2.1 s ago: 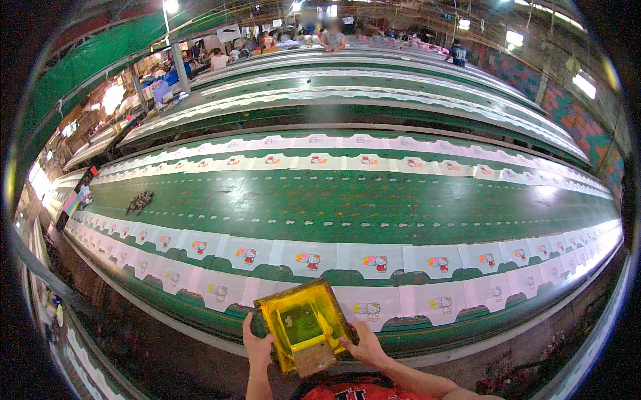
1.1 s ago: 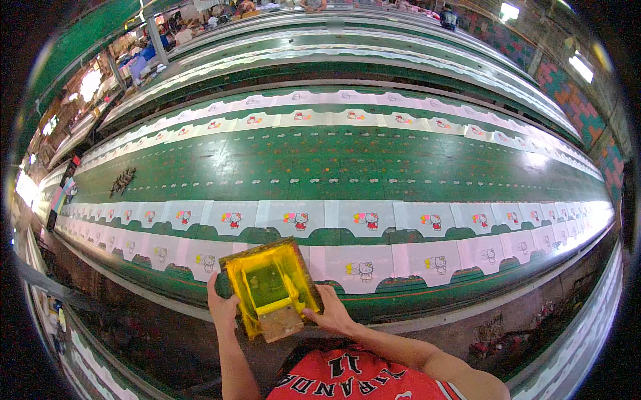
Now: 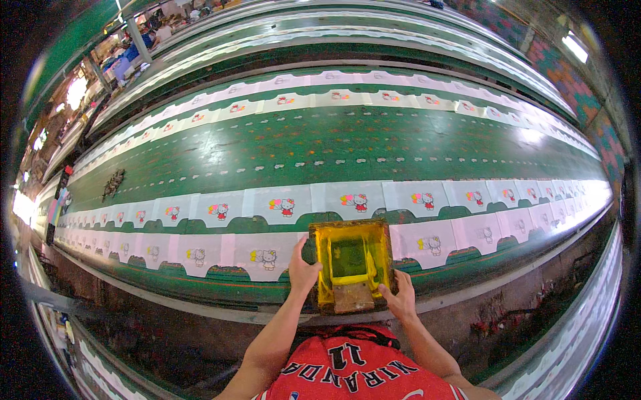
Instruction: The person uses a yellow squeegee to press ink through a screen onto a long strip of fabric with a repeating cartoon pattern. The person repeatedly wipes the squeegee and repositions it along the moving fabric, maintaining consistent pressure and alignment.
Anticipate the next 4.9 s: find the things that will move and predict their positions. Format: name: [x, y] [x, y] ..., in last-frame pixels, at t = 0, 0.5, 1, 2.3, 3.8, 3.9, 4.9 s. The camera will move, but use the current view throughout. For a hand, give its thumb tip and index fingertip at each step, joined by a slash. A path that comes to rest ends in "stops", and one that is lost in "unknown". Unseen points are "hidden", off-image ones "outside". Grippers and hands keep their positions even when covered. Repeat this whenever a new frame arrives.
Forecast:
yellow-inked printing screen frame: [352, 264] [352, 265] [354, 264] [354, 262] [353, 267] [354, 266] [384, 257]
wooden squeegee with yellow blade: [353, 296] [354, 297] [354, 289] [367, 235] [357, 299] [357, 299] [383, 296]
left hand: [317, 262]/[304, 236] [319, 263]/[303, 237] [322, 264]/[306, 237] [315, 251]/[308, 237] [326, 264]/[307, 239] [325, 264]/[306, 239] [350, 265]/[331, 237]
right hand: [381, 287]/[395, 271] [386, 284]/[397, 271] [363, 302]/[355, 290] [375, 239]/[371, 235] [367, 310]/[357, 296] [366, 310]/[358, 296] [418, 277]/[425, 268]

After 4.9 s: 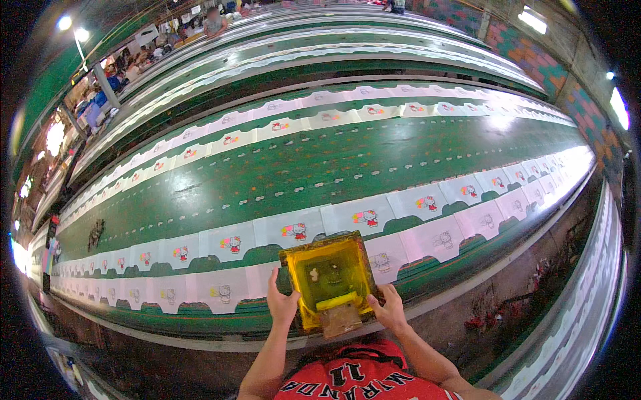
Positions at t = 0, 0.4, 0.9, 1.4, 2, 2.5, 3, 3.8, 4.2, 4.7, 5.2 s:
yellow-inked printing screen frame: [330, 281] [356, 277] [362, 281] [377, 272] [431, 248] [472, 226] [480, 233] [463, 235] [440, 246] [427, 253] [427, 254]
wooden squeegee with yellow blade: [340, 318] [373, 309] [375, 314] [389, 304] [442, 276] [481, 253] [486, 257] [470, 263] [448, 274] [434, 282] [433, 283]
left hand: [297, 292]/[276, 268] [326, 292]/[299, 271] [330, 294]/[305, 273] [348, 284]/[322, 262] [407, 263]/[387, 245] [452, 238]/[437, 220] [462, 238]/[449, 219] [443, 245]/[427, 226] [415, 256]/[398, 237] [399, 262]/[383, 241] [404, 260]/[384, 241]
right hand: [368, 297]/[377, 286] [397, 282]/[402, 270] [400, 286]/[405, 277] [413, 279]/[416, 268] [461, 257]/[455, 243] [494, 236]/[492, 227] [500, 239]/[498, 234] [486, 244]/[484, 239] [466, 255]/[463, 247] [455, 263]/[455, 253] [454, 266]/[455, 255]

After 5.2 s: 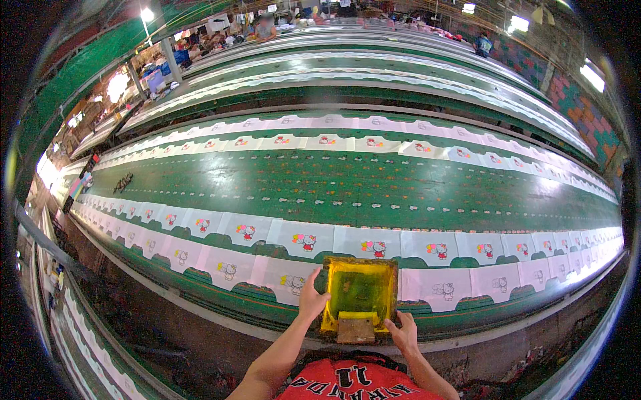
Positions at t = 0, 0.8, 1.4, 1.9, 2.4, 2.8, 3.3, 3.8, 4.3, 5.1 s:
yellow-inked printing screen frame: [360, 298] [359, 299] [361, 298] [368, 299] stops
wooden squeegee with yellow blade: [356, 329] [356, 329] [357, 329] [364, 331] [369, 331] [369, 331] [369, 331] [370, 329] [375, 324] [370, 289]
left hand: [329, 294]/[318, 268] [329, 294]/[318, 268] [330, 294]/[319, 269] [336, 297]/[326, 269] [340, 296]/[330, 270] stops
right hand: [385, 322]/[398, 313] [386, 322]/[396, 314] [385, 322]/[399, 314] [393, 322]/[404, 315] [398, 322]/[407, 315] [399, 323]/[409, 314] [398, 324]/[407, 313] [374, 345]/[372, 327] [383, 332]/[376, 322] [376, 298]/[371, 290]

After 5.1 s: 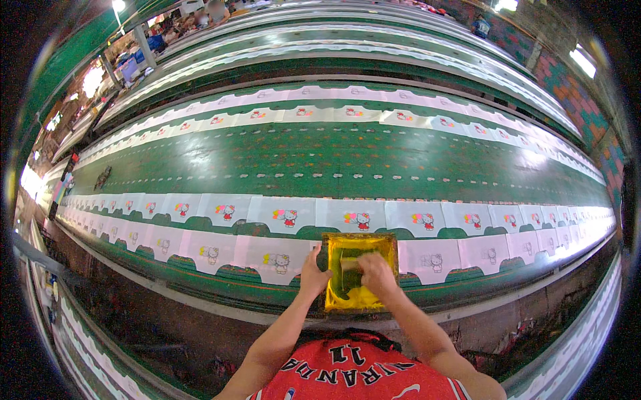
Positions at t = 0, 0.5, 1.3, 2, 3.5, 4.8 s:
yellow-inked printing screen frame: [361, 272] [360, 275] [340, 270] [326, 274] [355, 268] [406, 283]
wooden squeegee with yellow blade: [358, 263] [357, 305] [341, 305] [330, 309] [358, 303] [404, 313]
left hand: [330, 271]/[317, 244] [330, 270]/[318, 244] [306, 271]/[292, 241] [291, 276]/[275, 249] [322, 273]/[302, 248] [378, 296]/[356, 276]
right hand: [364, 272]/[359, 264] [363, 315]/[365, 298] [373, 288]/[386, 278] [359, 290]/[370, 280] [387, 282]/[397, 271] [433, 291]/[438, 277]

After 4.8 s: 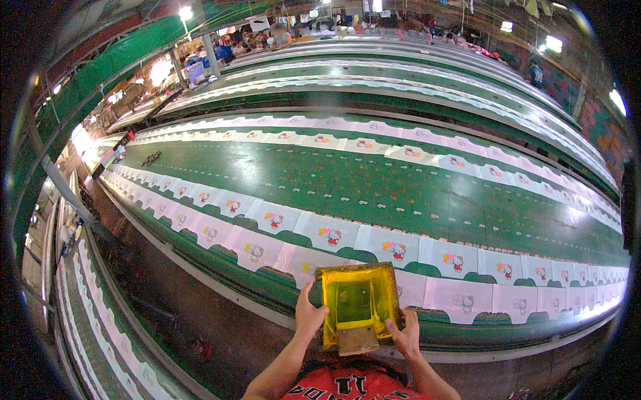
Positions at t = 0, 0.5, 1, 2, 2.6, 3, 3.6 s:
yellow-inked printing screen frame: [359, 305] [328, 300] [336, 287] [385, 301] stops
wooden squeegee with yellow blade: [358, 339] [329, 333] [332, 322] [374, 330] [378, 329] [380, 326] [388, 284]
left hand: [325, 307]/[310, 282] [296, 300]/[281, 275] [305, 286]/[295, 257] [356, 291]/[351, 265] stops
right hand: [387, 322]/[400, 311] [355, 318]/[370, 302] [360, 312]/[381, 298] [404, 325]/[422, 314] [382, 341]/[379, 326] [384, 334]/[382, 323] [392, 292]/[389, 285]

